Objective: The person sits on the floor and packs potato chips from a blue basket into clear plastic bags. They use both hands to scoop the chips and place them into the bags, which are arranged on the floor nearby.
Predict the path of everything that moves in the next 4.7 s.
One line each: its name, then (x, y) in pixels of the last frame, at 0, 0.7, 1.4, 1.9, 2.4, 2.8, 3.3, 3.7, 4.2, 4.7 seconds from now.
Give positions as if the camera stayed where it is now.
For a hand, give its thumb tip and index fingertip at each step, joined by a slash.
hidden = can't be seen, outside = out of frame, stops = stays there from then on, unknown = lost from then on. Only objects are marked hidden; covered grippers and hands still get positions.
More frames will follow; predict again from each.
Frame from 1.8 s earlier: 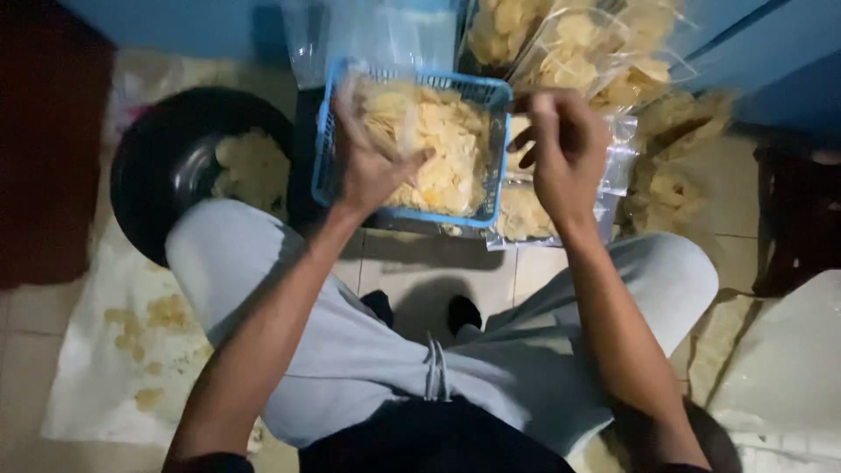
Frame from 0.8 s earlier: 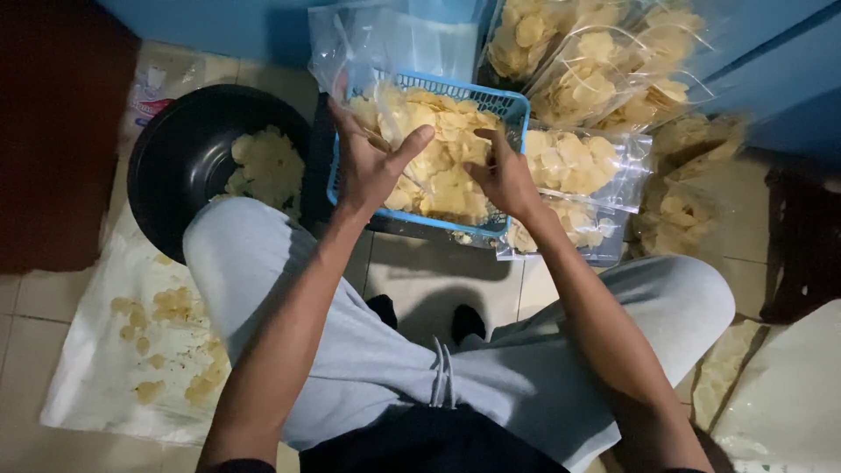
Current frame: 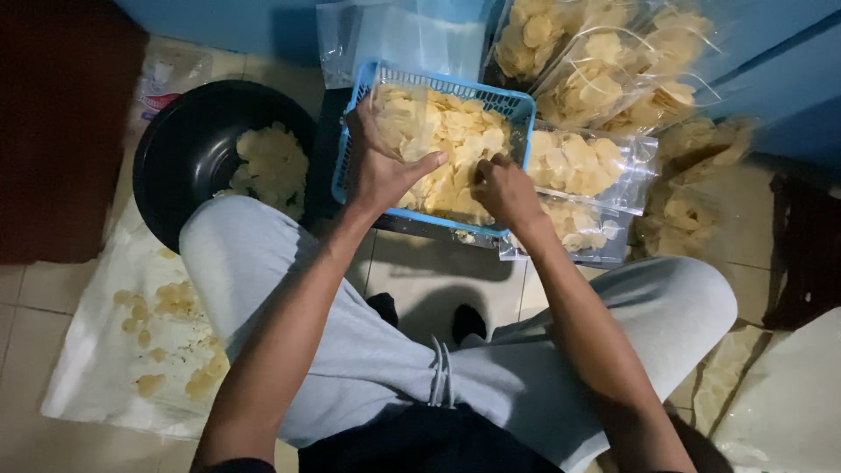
clear plastic bag of chips: (399, 122) (405, 121) (411, 127) (412, 127) (428, 132) (425, 131) (436, 146) (446, 154) (462, 160) (461, 163)
small stack of potato chips: hidden hidden hidden hidden hidden hidden hidden (484, 178) (493, 146) (476, 148)
left hand: (435, 158)/(379, 91) (443, 159)/(380, 97) (448, 163)/(389, 96) (449, 164)/(388, 96) (452, 173)/(399, 108) (447, 169)/(394, 108) (464, 183)/(410, 109) (455, 201)/(414, 119) (478, 209)/(432, 122) (475, 217)/(442, 130)
right hand: (476, 188)/(476, 182) (477, 201)/(477, 189) (493, 196)/(496, 197) (492, 199)/(491, 189) (480, 193)/(477, 184) (486, 197)/(480, 182) (481, 188)/(482, 189) (487, 197)/(486, 193) (483, 156)/(512, 159) (484, 160)/(482, 158)

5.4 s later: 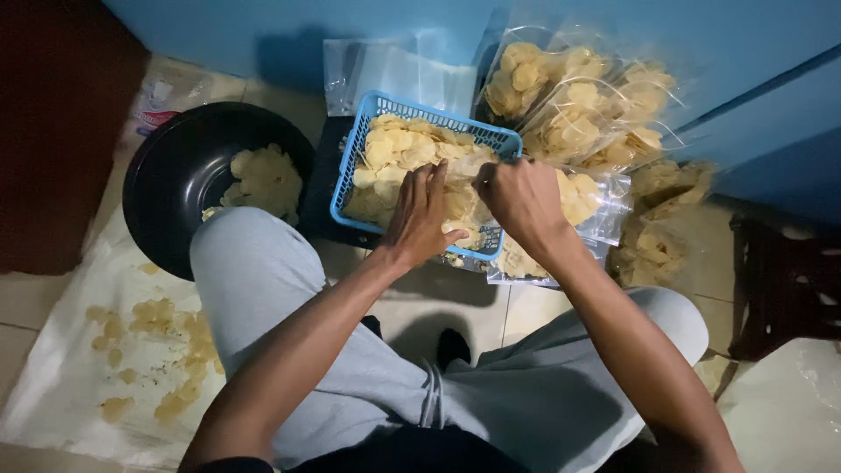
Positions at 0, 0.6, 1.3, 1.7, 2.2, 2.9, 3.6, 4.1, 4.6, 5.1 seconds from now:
clear plastic bag of chips: (461, 192) (465, 195) (464, 197) (466, 195) (470, 170) (459, 147) (435, 146) (437, 145) (430, 139) (432, 137)
left hand: (462, 236)/(445, 161) (464, 238)/(447, 163) (469, 242)/(448, 160) (470, 240)/(441, 157) (481, 199)/(472, 99) (466, 199)/(451, 90) (416, 172)/(426, 99) stops
right hand: (486, 186)/(493, 192) (491, 202)/(490, 199) (487, 214)/(475, 203) (479, 212)/(478, 201) (493, 156)/(493, 170) (480, 97)/(484, 120) (497, 165)/(513, 164) (472, 194)/(467, 189) (479, 178)/(478, 176) (456, 208)/(455, 202)

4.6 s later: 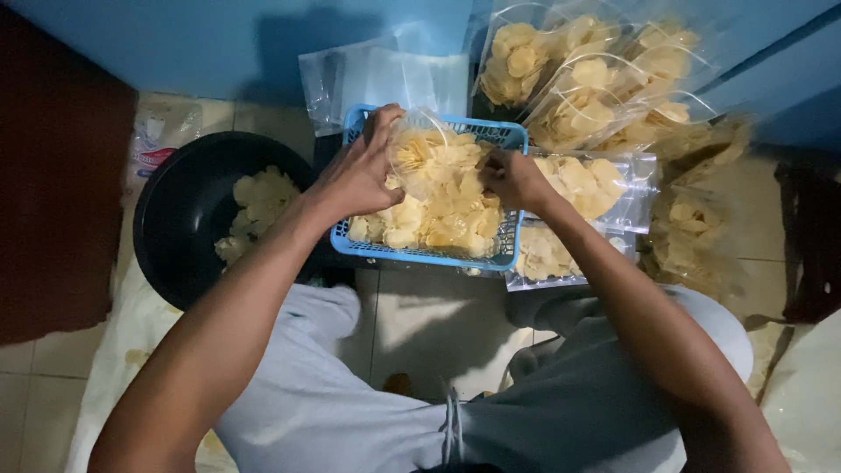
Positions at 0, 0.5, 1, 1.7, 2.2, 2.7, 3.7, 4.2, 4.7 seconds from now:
small stack of potato chips: hidden hidden hidden hidden hidden (458, 177) (449, 155) (436, 158) hidden
left hand: (405, 191)/(411, 113) (405, 190)/(410, 114) (405, 191)/(409, 116) (402, 193)/(407, 120) (403, 192)/(407, 120) (408, 181)/(404, 101) (418, 194)/(419, 121) (420, 196)/(421, 121) (434, 195)/(424, 114)
right hand: (483, 179)/(482, 176) (463, 214)/(461, 207) (466, 198)/(460, 183) (480, 190)/(484, 186) (465, 219)/(463, 210) (465, 191)/(465, 185) (458, 154)/(461, 150) (462, 167)/(441, 149) (445, 184)/(426, 161)

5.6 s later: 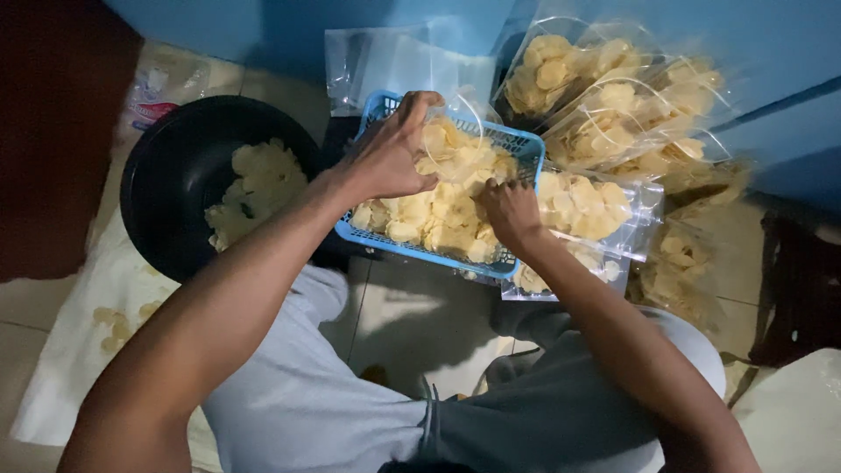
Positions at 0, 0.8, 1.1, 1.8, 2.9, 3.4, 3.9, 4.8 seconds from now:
right hand: (492, 214)/(497, 196) (509, 168)/(508, 171) (492, 192)/(493, 203) (511, 168)/(513, 186) (510, 167)/(522, 163) (481, 196)/(478, 188) (498, 172)/(495, 176) (447, 213)/(446, 195)

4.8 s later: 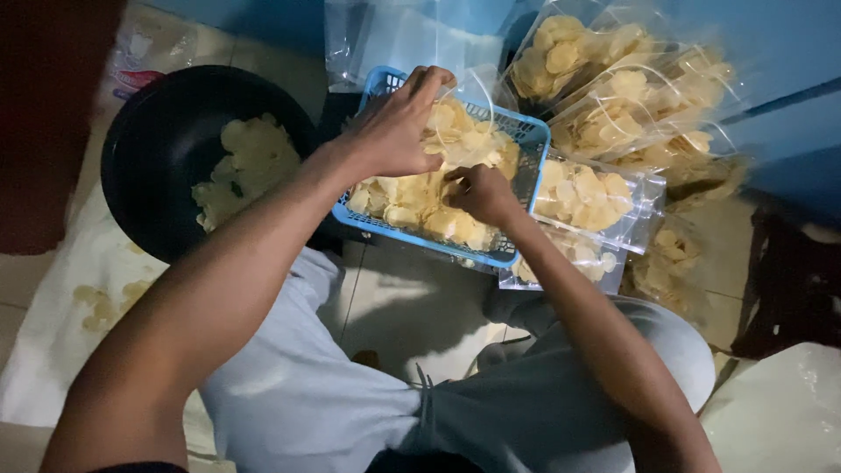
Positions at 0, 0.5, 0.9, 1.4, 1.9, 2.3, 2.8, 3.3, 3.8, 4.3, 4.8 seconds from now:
clear plastic bag of chips: (457, 126) (457, 112) (455, 114) (443, 114) (464, 139) (464, 147) (451, 147) (461, 138) (469, 128) (457, 114) (457, 114)
small stack of potato chips: hidden hidden hidden (472, 171) (512, 129) (473, 137) hidden hidden hidden hidden hidden
left hand: (438, 161)/(451, 87) (450, 154)/(453, 73) (445, 158)/(450, 78) (440, 157)/(441, 70) (447, 176)/(465, 95) (449, 176)/(473, 101) (438, 174)/(463, 101) (447, 172)/(465, 93) (453, 168)/(466, 83) (449, 156)/(450, 67) (446, 154)/(451, 69)
right hand: (448, 200)/(447, 180) (485, 164)/(490, 158) (465, 206)/(457, 198) (479, 170)/(479, 172) (505, 134)/(513, 111) (486, 139)/(483, 140) (461, 152)/(459, 158) (491, 141)/(483, 145) (556, 126)/(518, 104) (500, 171)/(483, 171) (500, 181)/(490, 175)

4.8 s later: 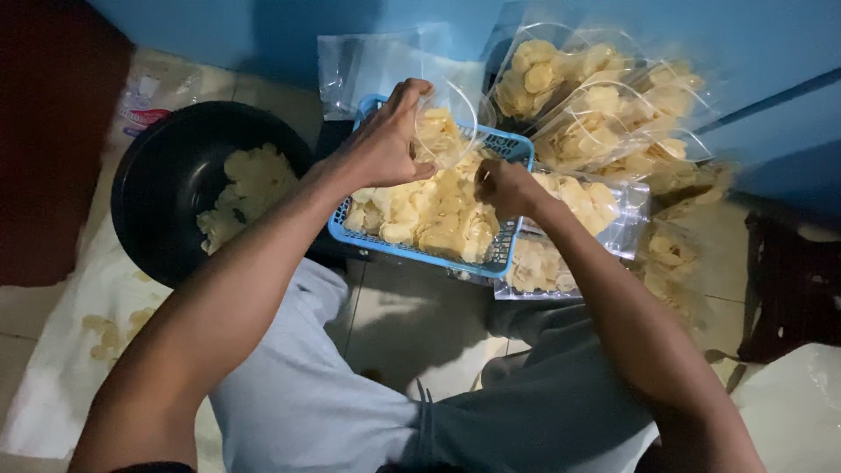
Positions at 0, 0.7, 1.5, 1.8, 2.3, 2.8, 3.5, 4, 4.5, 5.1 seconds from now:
clear plastic bag of chips: (442, 133) (444, 133) (445, 135) (444, 135) (445, 137) (444, 137) (451, 149) (448, 148) (462, 161) (448, 162)
small stack of potato chips: hidden hidden hidden hidden hidden hidden (438, 220) (503, 196) (476, 151) hidden
left hand: (434, 171)/(433, 93) (432, 176)/(435, 98) (436, 175)/(437, 95) (432, 176)/(435, 98) (432, 174)/(437, 102) (429, 177)/(436, 102) (436, 185)/(449, 107) (431, 182)/(443, 106) (441, 198)/(461, 125) (438, 193)/(450, 124)
right hand: (490, 195)/(481, 190) (482, 217)/(470, 215) (485, 204)/(464, 202) (489, 206)/(476, 213) (467, 219)/(449, 208) (466, 212)/(457, 198) (449, 232)/(452, 232) (509, 203)/(509, 182) (492, 149)/(494, 154) (466, 161)/(468, 168)

